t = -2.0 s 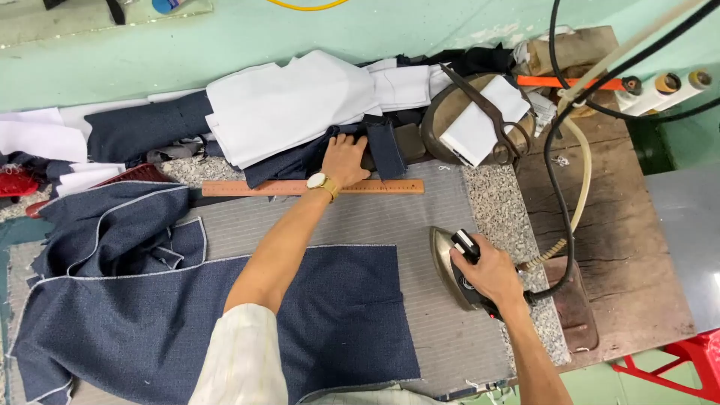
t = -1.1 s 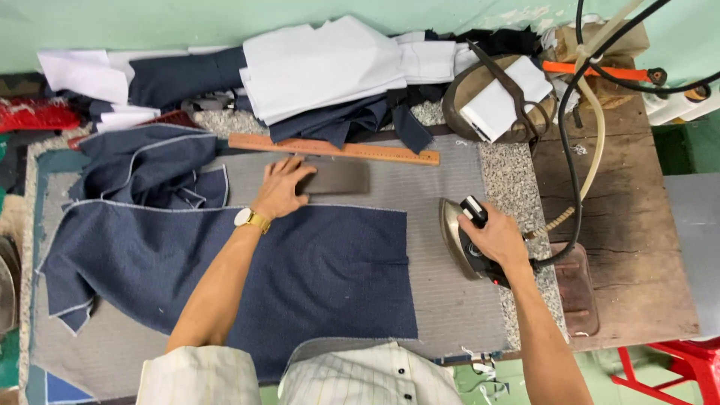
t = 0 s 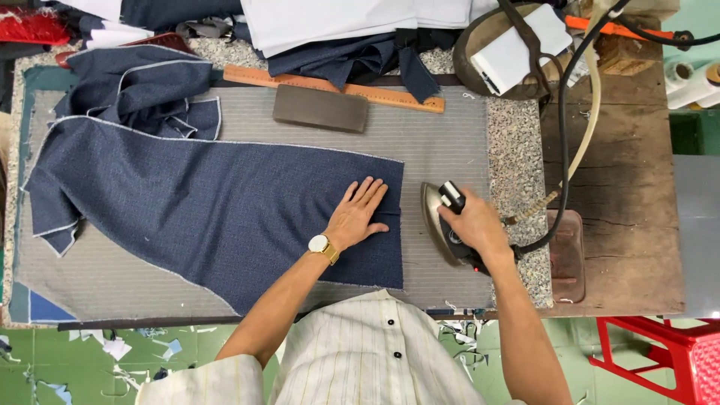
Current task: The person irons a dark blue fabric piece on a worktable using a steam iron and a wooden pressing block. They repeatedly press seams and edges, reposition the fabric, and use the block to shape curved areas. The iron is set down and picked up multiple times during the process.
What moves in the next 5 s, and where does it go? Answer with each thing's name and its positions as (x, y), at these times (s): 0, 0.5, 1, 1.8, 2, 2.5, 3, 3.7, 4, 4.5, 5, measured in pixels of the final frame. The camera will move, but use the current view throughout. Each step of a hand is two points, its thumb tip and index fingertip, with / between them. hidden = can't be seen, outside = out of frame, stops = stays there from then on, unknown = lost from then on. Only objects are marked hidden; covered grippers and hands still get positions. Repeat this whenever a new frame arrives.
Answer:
steam iron with black handle: (454, 228) (452, 232) (455, 217) (454, 210) (432, 195) (327, 165) (287, 160) (453, 213) (468, 230) stops
left hand: (389, 229)/(386, 186) (379, 222)/(367, 183) (383, 218)/(369, 174) (310, 190)/(292, 163) (273, 181)/(254, 159) (269, 177)/(256, 151) (246, 181)/(229, 164) (301, 193)/(285, 172) (326, 195)/(312, 172) (326, 208)/(308, 185) (394, 222)/(387, 185)
right hand: (435, 211)/(452, 203) (436, 213)/(451, 202) (439, 196)/(455, 186) (430, 196)/(451, 178) (405, 188)/(421, 166) (282, 168)/(303, 157) (237, 163)/(263, 155) (426, 191)/(448, 193) (446, 205)/(467, 204) stops

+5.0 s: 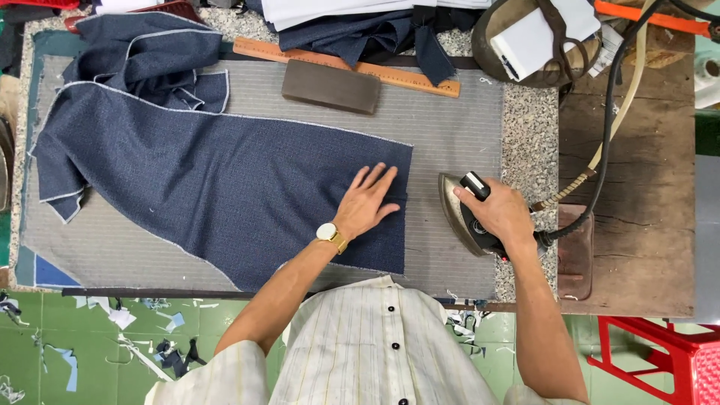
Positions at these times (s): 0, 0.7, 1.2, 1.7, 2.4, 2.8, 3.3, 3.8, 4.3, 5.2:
steam iron with black handle: (474, 217) (467, 219) (439, 214) (418, 198) (446, 206) (437, 203) (394, 194) (440, 204) (470, 213) (432, 198)
left hand: (399, 207)/(395, 168) (386, 212)/(379, 168) (373, 208)/(364, 168) (370, 223)/(362, 166) (375, 209)/(373, 168) (374, 225)/(374, 169) (326, 215)/(306, 171) (361, 209)/(355, 168) (393, 208)/(393, 167) (361, 215)/(357, 169)
right hand: (454, 192)/(474, 193) (443, 200)/(460, 194) (401, 211)/(413, 197) (377, 208)/(389, 194) (414, 209)/(426, 196) (402, 210)/(411, 194) (354, 206)/(367, 196) (404, 211)/(420, 204) (446, 205)/(461, 194) (394, 207)/(403, 191)

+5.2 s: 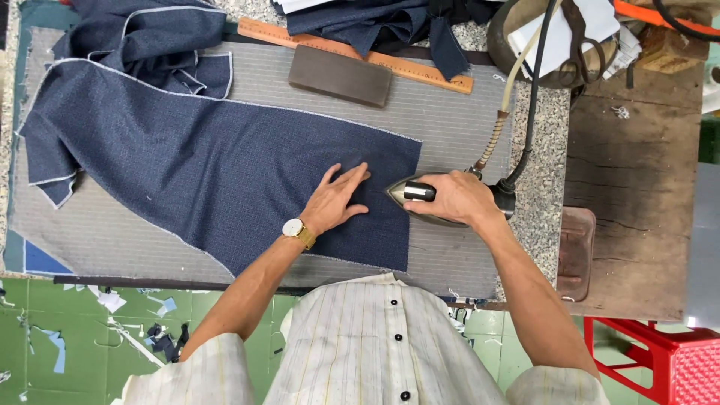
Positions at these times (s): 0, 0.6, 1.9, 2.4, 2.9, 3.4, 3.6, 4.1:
steam iron with black handle: (443, 198) (394, 184) (496, 220) (505, 207) (504, 205) (502, 203) (502, 200) (521, 205)
dark wooden pressing block: (340, 77) (340, 77) (390, 197) (391, 197) (389, 196) (389, 197) (388, 195) (307, 81)
left hand: (367, 210)/(365, 164) (317, 120)/(304, 81) (374, 217)/(382, 178) (374, 218)/(382, 178) (374, 220)/(382, 177) (373, 219)/(382, 178) (372, 216)/(382, 176) (290, 107)/(294, 60)
right hand: (405, 206)/(413, 189) (352, 207)/(368, 197) (474, 195)/(492, 206) (493, 173)/(511, 188) (495, 166)/(517, 172) (500, 163)/(520, 167) (500, 163)/(521, 167) (493, 178)/(516, 176)

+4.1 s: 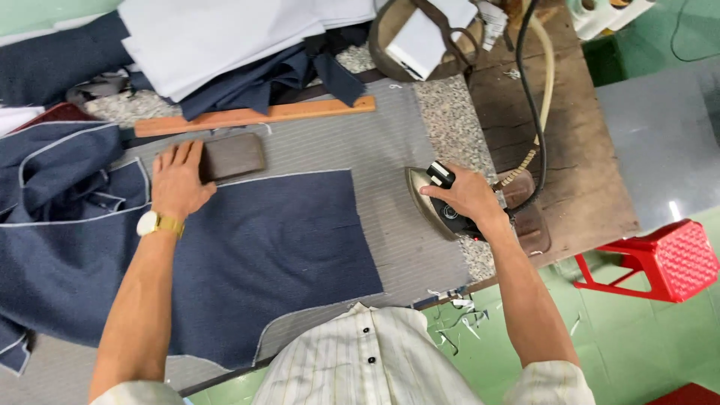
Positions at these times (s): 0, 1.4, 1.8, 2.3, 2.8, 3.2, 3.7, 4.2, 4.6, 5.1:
steam iron with black handle: (446, 205) (546, 218) stops
dark blue fabric piece with white stitched edges: (180, 276) (188, 292) (194, 308) (159, 242) (206, 288) (213, 283) stops
left hand: (214, 186)/(200, 143) (228, 245)/(230, 240) (157, 290)/(160, 275) outside (199, 364)/(202, 355) (283, 274)/(272, 257) (351, 208)/(348, 183) (343, 265)/(334, 239) (335, 282)/(318, 255) (314, 306)/(291, 281)
right hand: (416, 187)/(438, 173) (340, 198)/(331, 169) (348, 190)/(340, 186) (383, 186)/(344, 161) (387, 266)/(373, 258) (345, 281)/(336, 270) (347, 291)/(339, 258) (345, 268)/(338, 241) (411, 218)/(411, 194) (548, 187)/(564, 170)

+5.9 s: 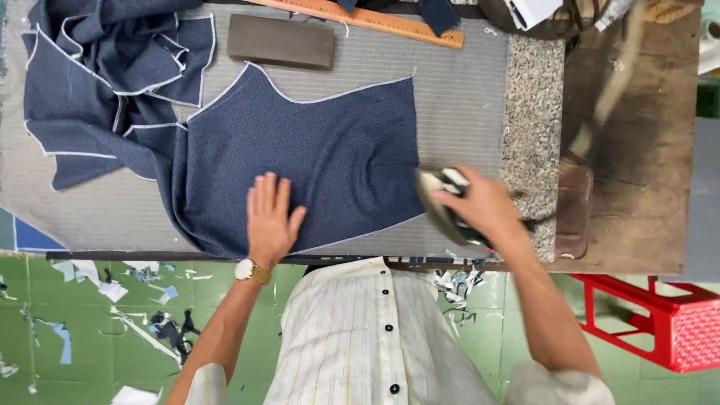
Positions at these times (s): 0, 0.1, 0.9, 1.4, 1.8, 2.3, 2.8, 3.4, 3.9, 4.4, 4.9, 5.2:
steam iron with black handle: (459, 207) (415, 201) (450, 227) (410, 187) (379, 141) (454, 139) (460, 191) (377, 157) (386, 149) (367, 167) (377, 168) (386, 158)
dark wooden pressing block: (280, 42) (280, 42) (280, 42) (280, 42) (280, 42) (280, 42) (280, 42) (279, 42) (258, 28) (125, 138) (167, 203) (238, 185)
left hand: (304, 209)/(287, 180) (276, 197)/(254, 171) (263, 194)/(243, 170) (263, 195)/(242, 171) (263, 196)/(242, 171) (263, 195)/(244, 171) (263, 194)/(243, 169) (275, 73)/(276, 22) (266, 58)/(240, 9) (132, 154)/(147, 140) (181, 219)/(175, 196) (258, 214)/(219, 173)
right hand: (427, 195)/(446, 172) (377, 199)/(390, 178) (422, 229)/(428, 212) (369, 202)/(377, 183) (345, 144)/(352, 131) (433, 119)/(451, 111) (433, 178)/(451, 164) (326, 169)/(340, 146) (343, 177)/(346, 153) (318, 188)/(335, 171) (331, 205)/(343, 186) (340, 176)/(349, 162)

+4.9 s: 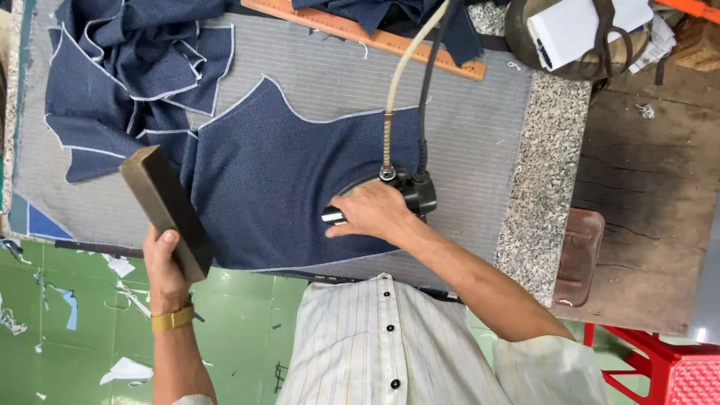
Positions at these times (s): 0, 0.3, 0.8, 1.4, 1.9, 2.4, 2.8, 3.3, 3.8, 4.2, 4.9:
steam iron with black handle: (378, 200) (388, 191) (456, 201) (497, 219) (495, 218) (494, 219) (491, 224) (427, 220) (404, 255) (451, 252) (392, 142)
dark wooden pressing block: (168, 214) (242, 201) (369, 203) (388, 191) (389, 192) (390, 192) (378, 193) (218, 213) (265, 202) (242, 216) (247, 202)
left hand: (179, 233)/(177, 207) (255, 233)/(221, 188) (357, 226)/(367, 183) (378, 215)/(388, 172) (377, 215)/(387, 171) (379, 214)/(388, 172) (373, 219)/(376, 173) (236, 241)/(192, 207) (282, 232)/(243, 190) (258, 240)/(222, 206) (266, 233)/(224, 196)
right hand: (328, 233)/(343, 212) (341, 203)/(352, 189) (411, 174)/(429, 171) (477, 191)/(498, 192) (478, 189)/(498, 184) (475, 194)/(497, 184) (471, 207)/(497, 183) (374, 226)/(391, 199) (356, 281)/(372, 268) (419, 252)/(431, 236) (345, 127)/(369, 120)

